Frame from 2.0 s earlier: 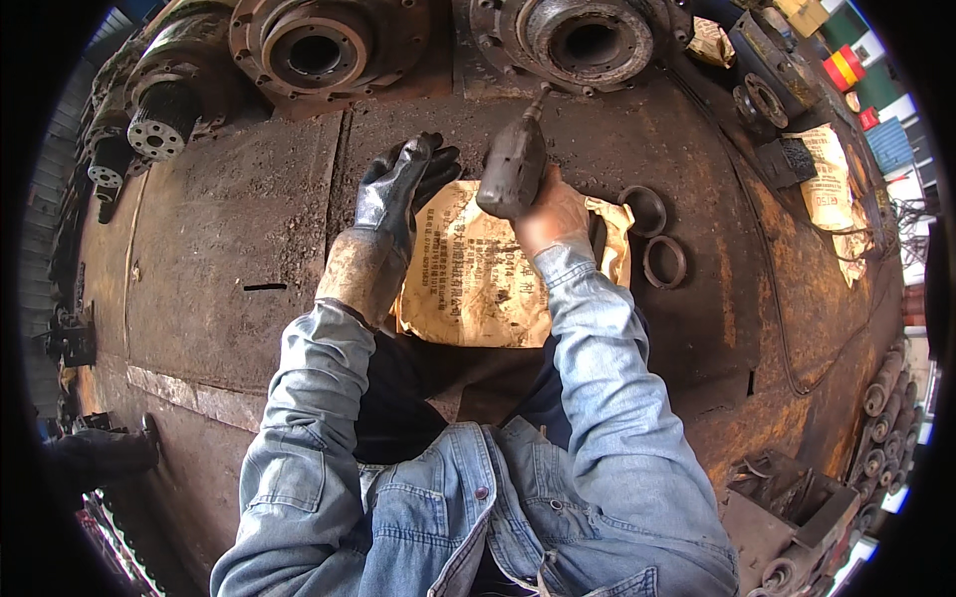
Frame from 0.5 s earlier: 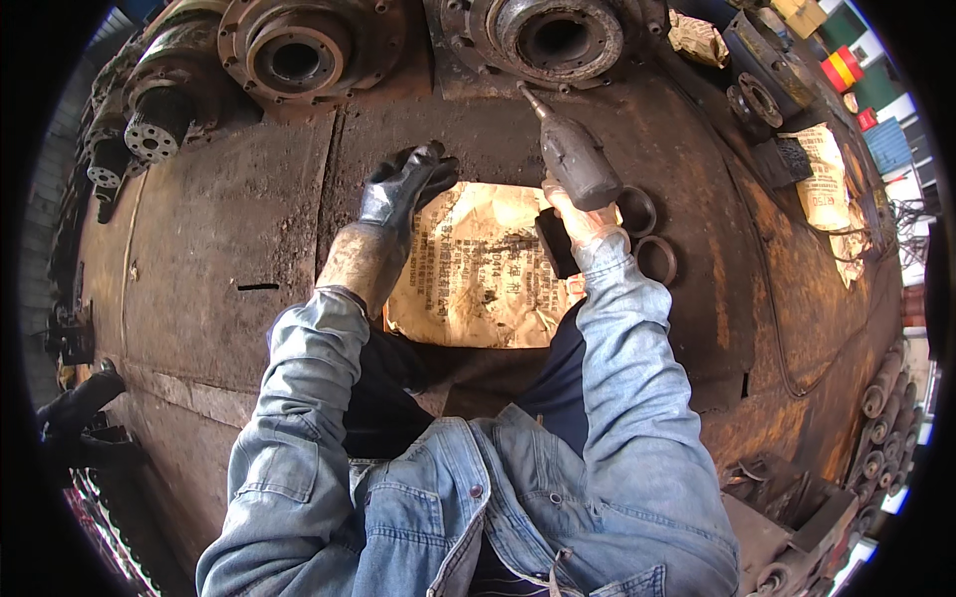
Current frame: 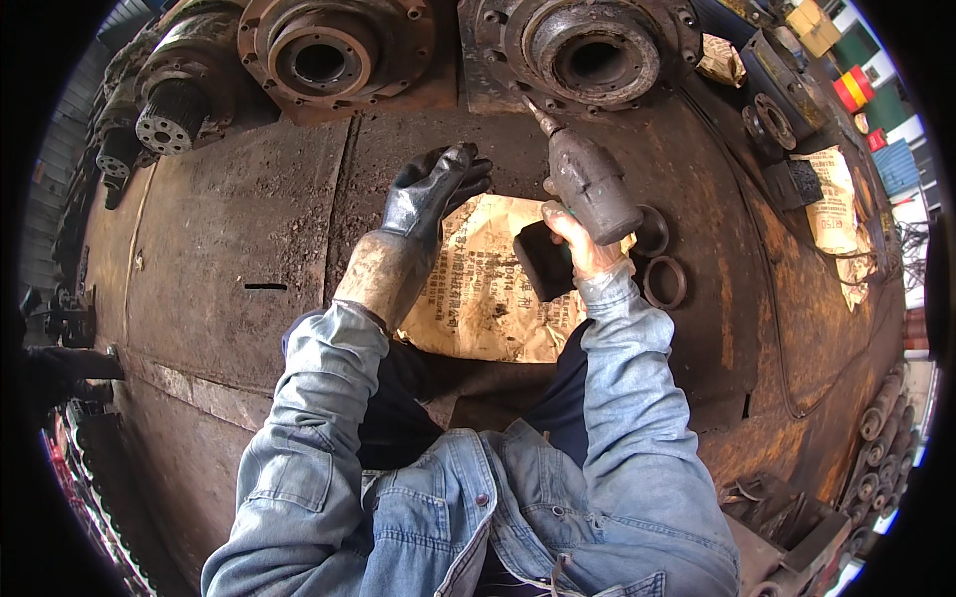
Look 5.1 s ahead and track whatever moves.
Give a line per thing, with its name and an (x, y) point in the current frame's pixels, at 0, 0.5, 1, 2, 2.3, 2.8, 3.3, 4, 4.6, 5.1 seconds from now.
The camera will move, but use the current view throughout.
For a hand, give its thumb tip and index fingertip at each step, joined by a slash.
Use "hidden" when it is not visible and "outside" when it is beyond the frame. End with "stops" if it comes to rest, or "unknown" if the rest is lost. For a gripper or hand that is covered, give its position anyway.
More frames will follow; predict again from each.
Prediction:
cordless impact wrench with teal grip: (592, 188) (573, 184) (513, 189) (555, 171) (524, 167) (516, 180) (595, 180) (563, 184) (555, 189) (631, 190)
short hex bit socket: (542, 118) (531, 113) (515, 107) (517, 102) (509, 100) (508, 105) (539, 117) (517, 111) (516, 119) (571, 113)
left hand: (465, 157)/(465, 154) (453, 153)/(457, 149) (422, 160)/(427, 156) (435, 155)/(444, 158) (458, 151)/(458, 151) (442, 146)/(449, 152) (445, 133)/(461, 141) (474, 96)/(497, 116) (512, 68)/(530, 91) (522, 74)/(536, 97)
right hand: (549, 214)/(549, 192) (532, 202)/(535, 177) (519, 180)/(506, 157) (514, 183)/(531, 154) (522, 205)/(550, 169) (527, 219)/(561, 179) (550, 206)/(544, 197) (524, 163)/(531, 138) (528, 176)/(528, 131) (585, 214)/(588, 193)

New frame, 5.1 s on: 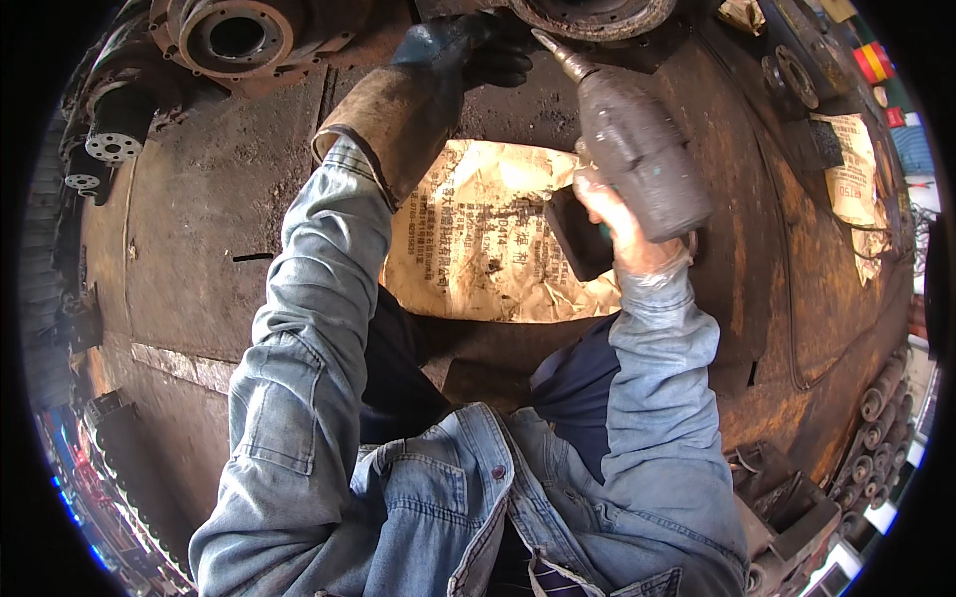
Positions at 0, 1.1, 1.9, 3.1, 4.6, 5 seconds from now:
cordless impact wrench with teal grip: (641, 154) (572, 103) (508, 132) (464, 112) (550, 81) (518, 74)
short hex bit socket: (562, 54) (485, 15) (480, 31) (450, 10) (465, 0) outside
left hand: (495, 7)/(519, 35) (418, 94)/(413, 95) (395, 117)/(394, 113) (378, 100)/(382, 99) (392, 106)/(396, 112) (401, 80)/(409, 80)
right hand: (581, 184)/(586, 155) (500, 132)/(503, 121) (466, 127)/(466, 106) (442, 131)/(451, 101) (489, 133)/(505, 102) (489, 141)/(526, 92)

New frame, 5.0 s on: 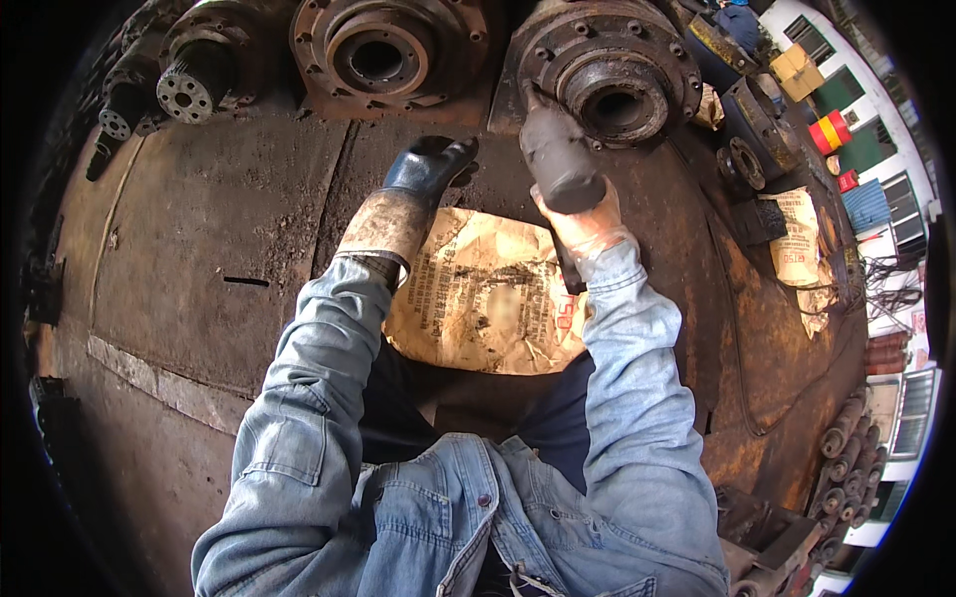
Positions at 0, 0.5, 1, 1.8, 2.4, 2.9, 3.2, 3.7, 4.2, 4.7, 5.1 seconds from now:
cordless impact wrench with teal grip: (560, 158) (593, 170) (571, 174) (541, 150) (618, 111) (599, 161) (610, 156) (620, 167) (634, 150) (631, 152) (617, 147)
short hex bit socket: (532, 96) (556, 86) (549, 92) (544, 66) (549, 62) (563, 78) (562, 73) (580, 79) (597, 61) (600, 61) (594, 54)
left hand: (475, 144)/(469, 146) (480, 141)/(471, 143) (468, 145)/(463, 148) (439, 143)/(436, 145) (442, 126)/(446, 128) (442, 139)/(436, 140) (451, 141)/(438, 143) (454, 137)/(448, 143) (452, 140)/(444, 142) (447, 142)/(438, 142) (449, 150)/(442, 150)
right hand: (536, 201)/(560, 172) (548, 192)/(553, 189) (548, 158)/(550, 144) (548, 149)/(527, 125) (560, 141)/(550, 155) (538, 176)/(553, 153) (546, 178)/(555, 161) (558, 188)/(569, 156) (570, 161)/(576, 142) (566, 156)/(575, 134) (554, 150)/(564, 133)

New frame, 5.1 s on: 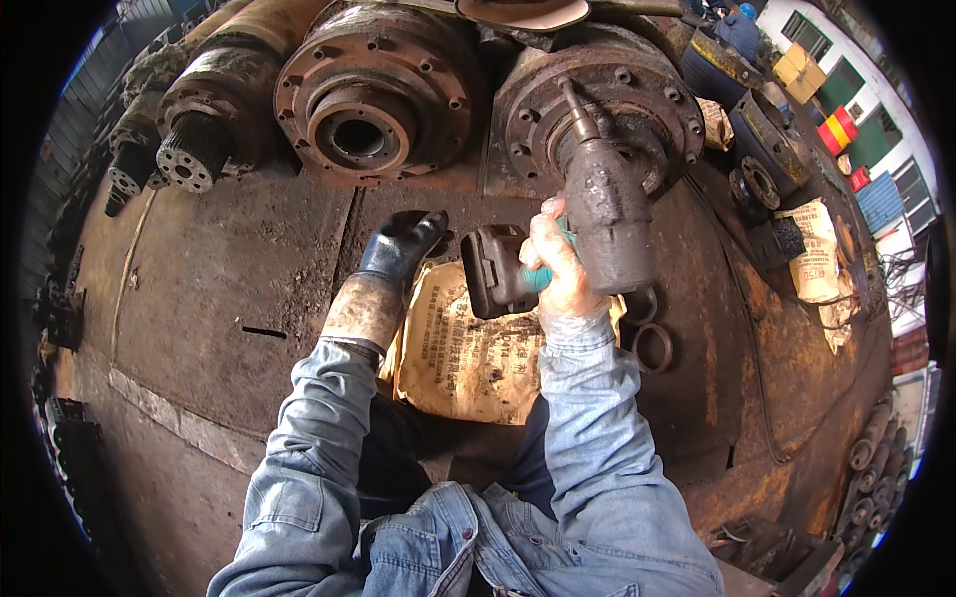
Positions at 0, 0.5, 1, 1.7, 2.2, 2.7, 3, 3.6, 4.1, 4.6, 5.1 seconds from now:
cordless impact wrench with teal grip: (608, 216) (630, 217) (623, 217) (528, 217) (528, 221) (544, 224) (553, 219) (600, 222) (624, 218) (671, 238) (693, 239)
short hex bit socket: (578, 113) (589, 117) (583, 118) (553, 115) (559, 118) (564, 119) (564, 116) (576, 117) (581, 119) (640, 143) (673, 148)
left hand: (444, 219)/(439, 216) (447, 218)/(443, 215) (451, 218)/(447, 217) (451, 218)/(445, 214) (434, 215)/(432, 213) (439, 209)/(435, 209) (457, 214)/(454, 211) (463, 216)/(456, 210) (474, 158)/(460, 151) (563, 97)/(507, 56) (570, 115)/(524, 101)
right hand: (541, 227)/(553, 204) (562, 233)/(564, 215) (556, 231)/(567, 207) (557, 220)/(537, 195) (534, 230)/(538, 197) (557, 228)/(546, 197) (568, 223)/(556, 197) (536, 225)/(552, 189) (564, 241)/(563, 221) (614, 274)/(605, 263) (634, 267)/(632, 239)

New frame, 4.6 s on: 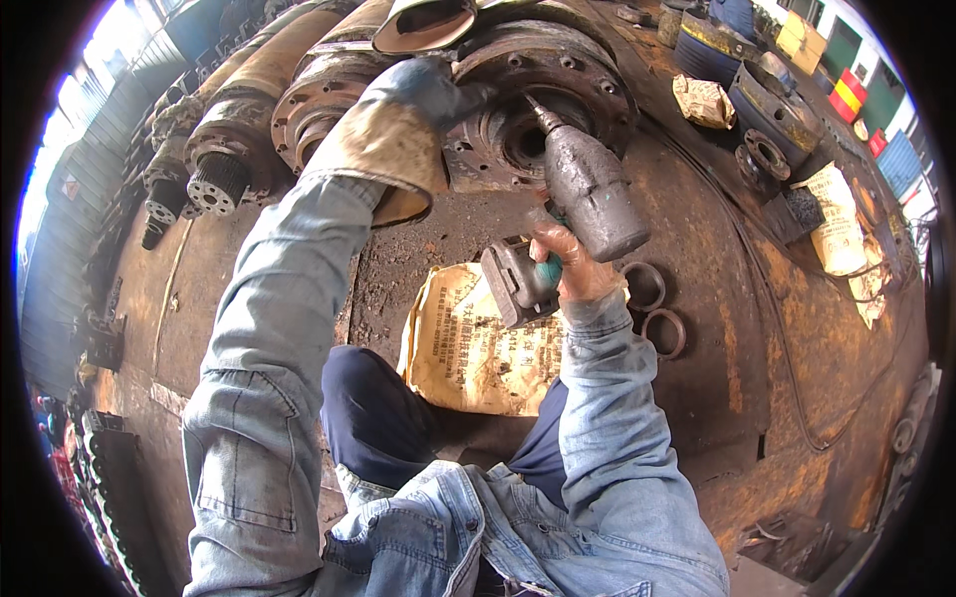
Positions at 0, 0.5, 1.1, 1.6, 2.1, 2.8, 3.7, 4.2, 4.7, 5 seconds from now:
cordless impact wrench with teal grip: (595, 193) (621, 191) (591, 160) (580, 170) (573, 172) (519, 169) (595, 162) (517, 313) (600, 316) (685, 294)
short hex bit socket: (542, 113) (575, 110) (536, 81) (538, 89) (535, 89) (519, 84) (531, 90) (456, 258) hidden hidden
left hand: (481, 94)/(436, 72) (493, 107)/(458, 105) (442, 278)/(427, 285) (457, 269)/(451, 282) (467, 259)/(463, 274) (467, 264)/(469, 277) (476, 261)/(477, 271) (451, 241)/(481, 258) (494, 286)/(485, 293) (483, 333)/(476, 339)
right hand: (539, 233)/(535, 227) (557, 224)/(561, 202) (529, 188)/(531, 173) (516, 191)/(513, 179) (517, 183)/(512, 168) (512, 201)/(543, 155) (534, 201)/(546, 178) (502, 330)/(493, 288) (553, 340)/(565, 286) (630, 319)/(640, 294)

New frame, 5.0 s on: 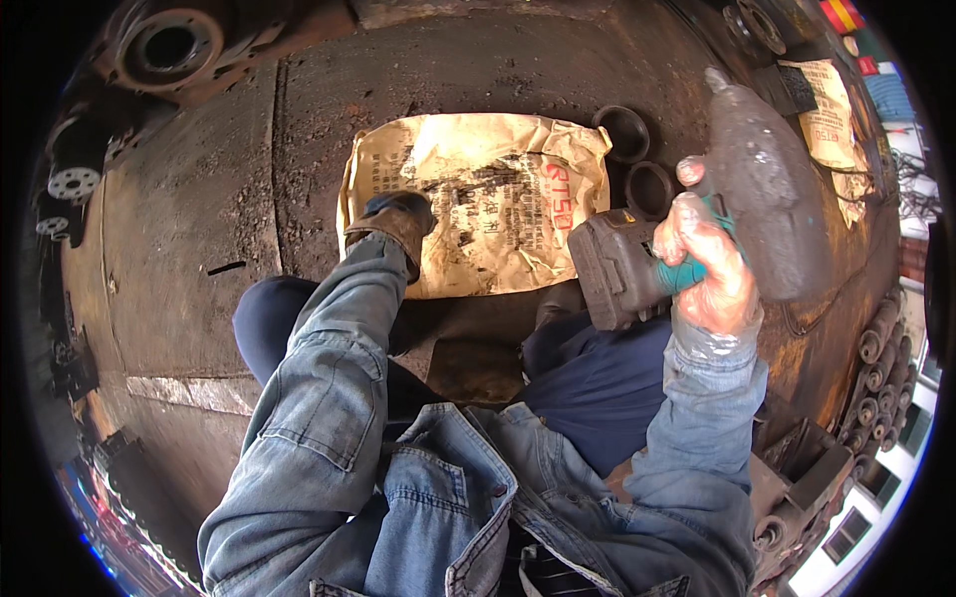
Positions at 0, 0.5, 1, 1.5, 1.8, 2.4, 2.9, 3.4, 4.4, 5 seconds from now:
cordless impact wrench with teal grip: (762, 194) (804, 200) (816, 204) (801, 203) (741, 185) (638, 184) (615, 160) (623, 170) (600, 169) outside
long thin hex bit socket: hidden hidden hidden hidden (595, 100) (518, 128) (472, 87) (453, 87) (417, 92) hidden
left hand: (434, 202)/(426, 210) (455, 195)/(447, 199) (467, 195)/(461, 198) (458, 157)/(467, 159) (583, 111)/(592, 103) (517, 118)/(526, 98) (452, 84)/(456, 57) (398, 36)/(418, 19) outside/(418, 5) (255, 20)/outside
right hand: (682, 219)/(683, 173) (745, 202)/(739, 177) (764, 218)/(759, 190) (748, 204)/(732, 175) (694, 205)/(690, 167) (596, 256)/(577, 228) (570, 228)/(550, 244) (575, 235)/(570, 265) (551, 258)/(517, 224) (579, 4)/outside

